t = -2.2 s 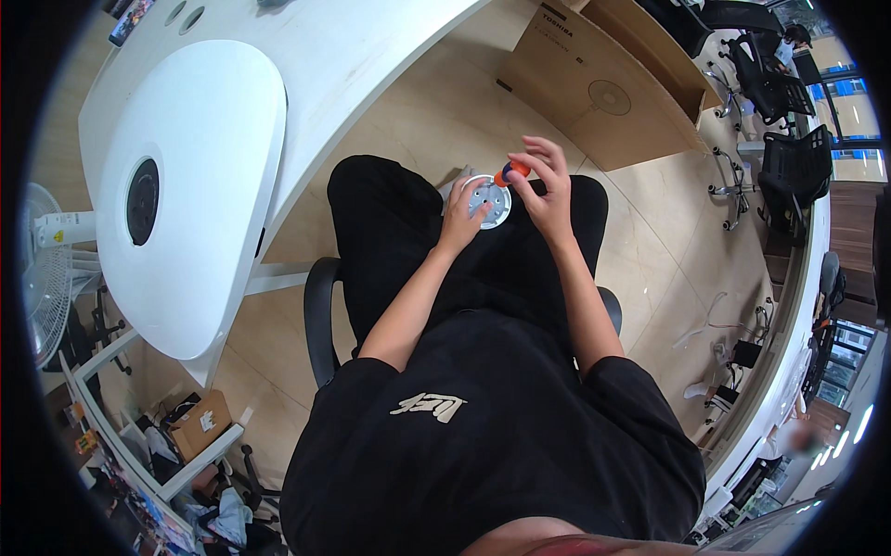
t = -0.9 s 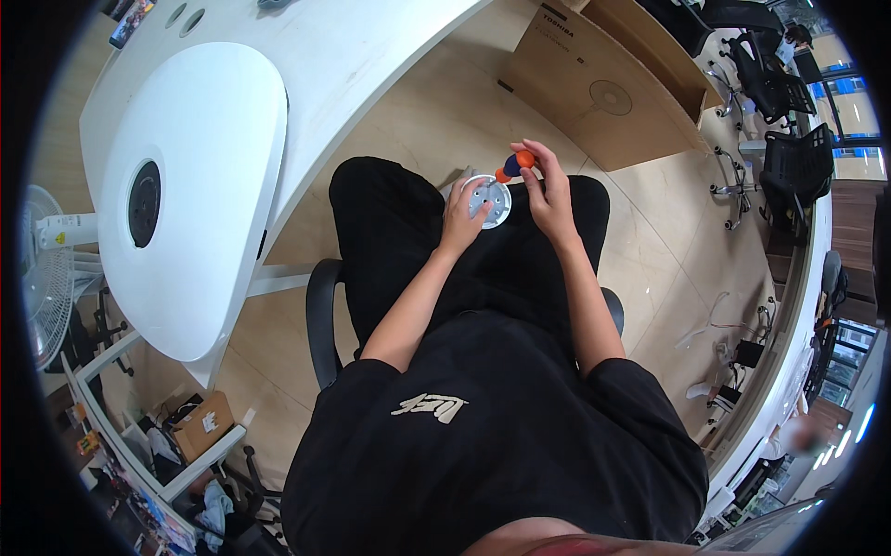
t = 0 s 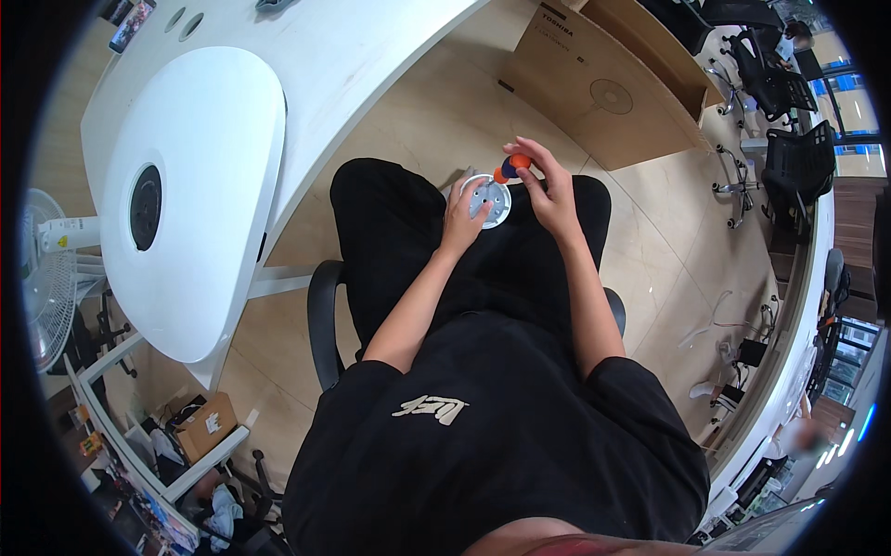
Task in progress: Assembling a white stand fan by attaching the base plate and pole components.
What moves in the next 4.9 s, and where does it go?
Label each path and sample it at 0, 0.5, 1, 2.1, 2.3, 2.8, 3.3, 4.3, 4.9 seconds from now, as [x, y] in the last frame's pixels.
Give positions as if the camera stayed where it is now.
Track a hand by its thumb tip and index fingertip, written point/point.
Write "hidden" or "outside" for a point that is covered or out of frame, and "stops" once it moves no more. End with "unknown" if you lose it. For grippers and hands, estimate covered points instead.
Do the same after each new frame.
right hand: [516, 169]/[515, 146] [516, 174]/[518, 151] [509, 179]/[508, 167] [512, 179]/[512, 156] [512, 179]/[511, 156] [510, 173]/[514, 154] [510, 172]/[515, 154] [510, 175]/[516, 152] [506, 181]/[513, 159]

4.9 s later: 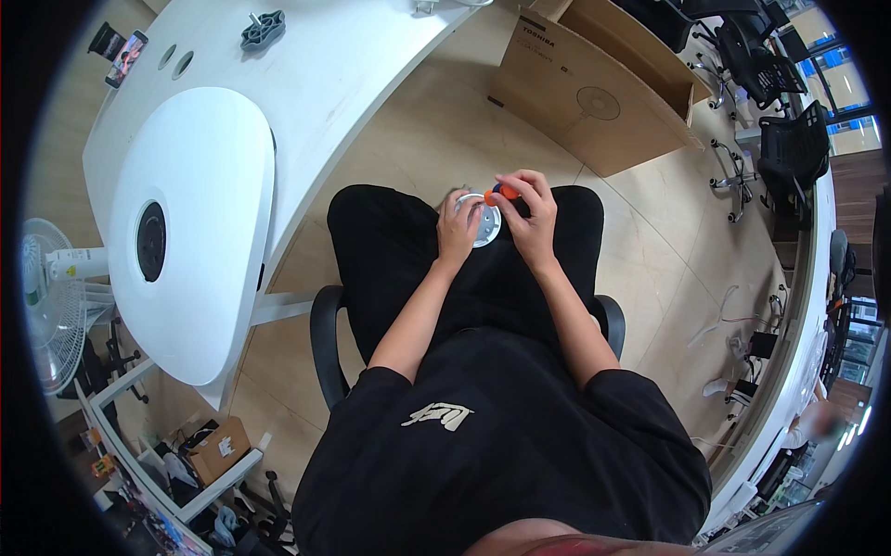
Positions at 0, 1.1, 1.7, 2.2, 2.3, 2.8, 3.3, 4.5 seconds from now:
orange and blue screwdriver: [494, 196] [533, 225] [514, 261] [515, 262] [515, 261] [517, 260] [515, 262] [526, 221]
left hand: [482, 210]/[478, 199] [487, 210]/[477, 204] [485, 209]/[479, 200] [458, 192]/[456, 181] [421, 164]/[419, 154] [337, 91]/[334, 84] [326, 61]/[323, 49] [486, 237]/[488, 216]
right hand: [493, 198]/[499, 177] [543, 185]/[543, 171] [490, 222]/[495, 221] [494, 217]/[490, 217] [495, 217]/[490, 217] [494, 219]/[491, 219] [493, 221]/[489, 219] [549, 189]/[549, 194]

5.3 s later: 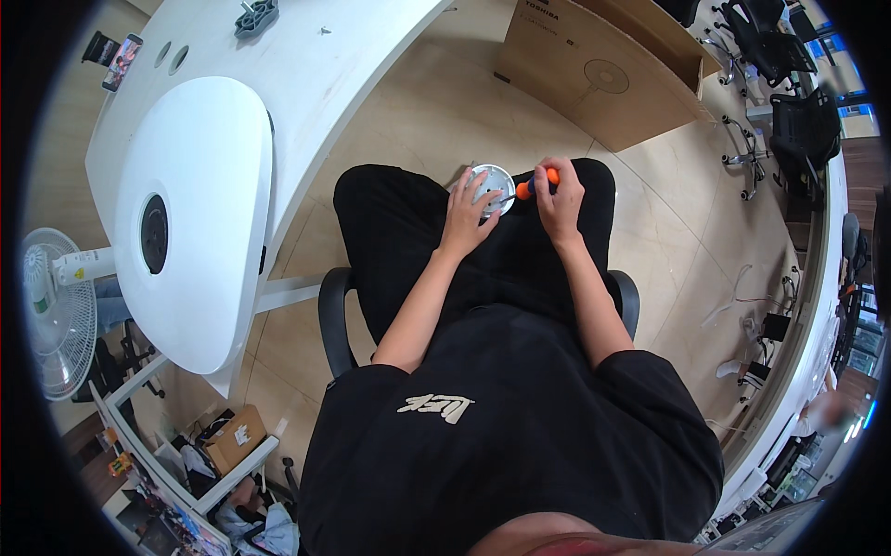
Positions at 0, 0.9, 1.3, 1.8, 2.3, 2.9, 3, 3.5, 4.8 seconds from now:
orange and blue screwdriver: [528, 189] [506, 186] [496, 182] [475, 186] [468, 185] [458, 175] stops
white fan pole with round metal end plate: [490, 190] [481, 186] [469, 185] [456, 190] [451, 189] [421, 183] [417, 183] [428, 185] [430, 185]
left hand: [497, 213]/[499, 193] [498, 213]/[495, 189] [490, 209]/[484, 185] [478, 213]/[472, 190] [474, 209]/[466, 187] [446, 197]/[435, 179] [443, 197]/[431, 178] [453, 202]/[441, 182] [456, 202]/[444, 182]
right hand: [537, 166]/[545, 163] [514, 179]/[523, 163] [496, 176]/[504, 159] [474, 179]/[478, 162] [473, 183]/[462, 169] [482, 169]/[480, 159] [482, 169]/[476, 159] [445, 172]/[444, 151] [444, 168]/[454, 149]

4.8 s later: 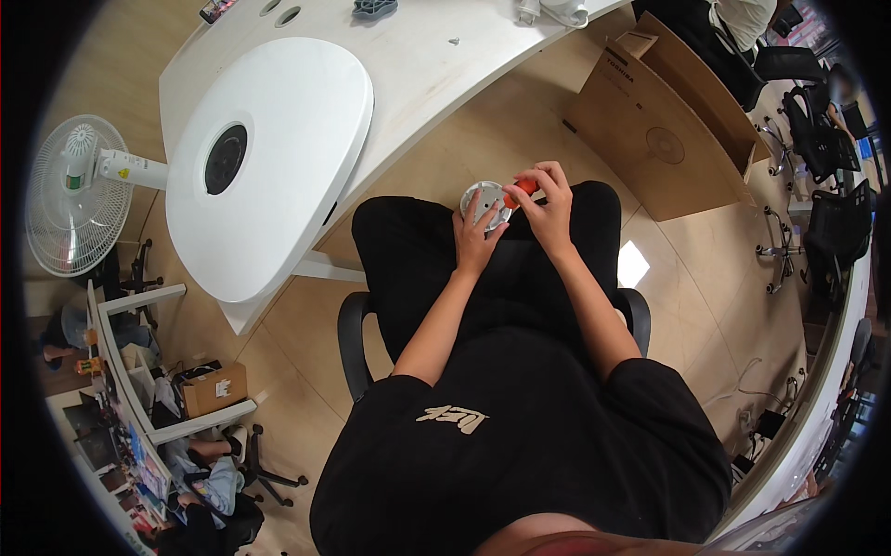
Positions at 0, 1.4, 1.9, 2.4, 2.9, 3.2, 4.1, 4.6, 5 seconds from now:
right hand: [508, 190]/[520, 175] [512, 188]/[508, 170] [513, 185]/[513, 168] [507, 194]/[506, 175] [506, 193]/[508, 175] [501, 195]/[501, 177] [503, 197]/[503, 180] stops

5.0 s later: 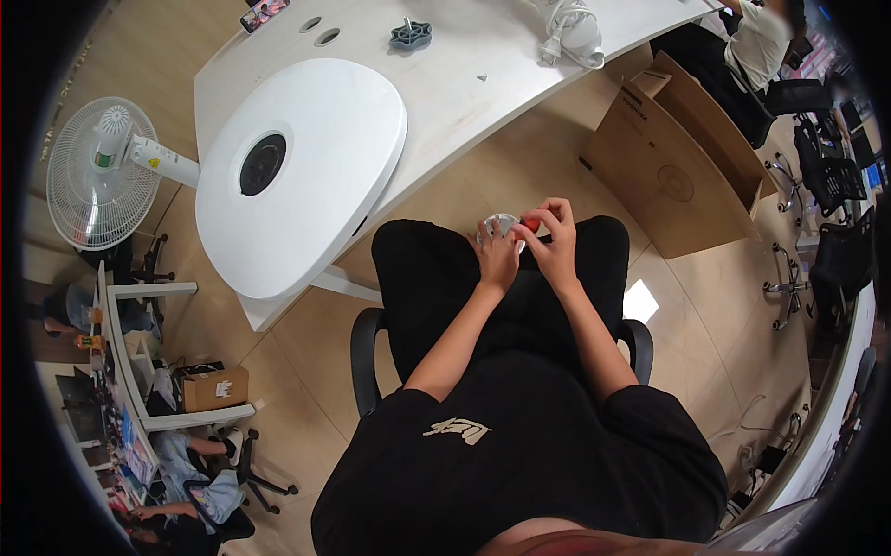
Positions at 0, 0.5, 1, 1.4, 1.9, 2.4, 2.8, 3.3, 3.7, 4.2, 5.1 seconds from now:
orange and blue screwdriver: [525, 229] [526, 230] [519, 230] [522, 228] [523, 228] [518, 224] [517, 226] [538, 223] [540, 282] stops
left hand: [517, 244]/[510, 226] [518, 243]/[513, 229] [518, 243]/[511, 225] [516, 242]/[510, 225] [517, 241]/[510, 229] [515, 242]/[509, 227] [516, 243]/[508, 228] [513, 242]/[506, 232] [515, 239]/[507, 231] [517, 226]/[506, 221] [477, 80]/[472, 79]
right hand: [525, 225]/[526, 209] [528, 223]/[536, 210] [516, 225]/[524, 209] [527, 221]/[531, 206] [525, 221]/[529, 202] [514, 224]/[519, 202] [511, 229]/[518, 204] [552, 211]/[556, 190] [526, 253]/[529, 238] [514, 249]/[520, 247] [517, 249]/[525, 249]

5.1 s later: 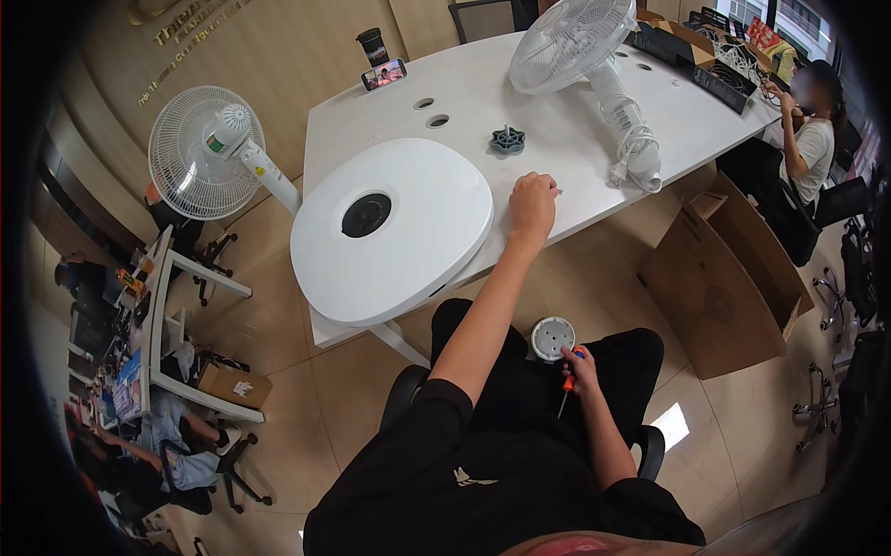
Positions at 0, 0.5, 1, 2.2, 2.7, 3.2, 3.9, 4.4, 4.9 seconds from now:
orange and blue screwdriver: [569, 381] [570, 381] [572, 380] [564, 324] [563, 324] [562, 324] [553, 323] [536, 322] [543, 321]
left hand: [556, 191]/[551, 189] [562, 309]/[560, 302] [548, 347]/[542, 327] [550, 346]/[543, 327] [551, 346]/[543, 328] [550, 346]/[543, 327] [550, 346]/[543, 328] stops
right hand: [562, 348]/[569, 349] [563, 347]/[570, 348] [569, 344]/[582, 341] [603, 300]/[580, 308] [599, 299]/[577, 309] [600, 299]/[578, 308] [574, 300]/[566, 304] [531, 322]/[540, 308] [537, 316]/[546, 307]

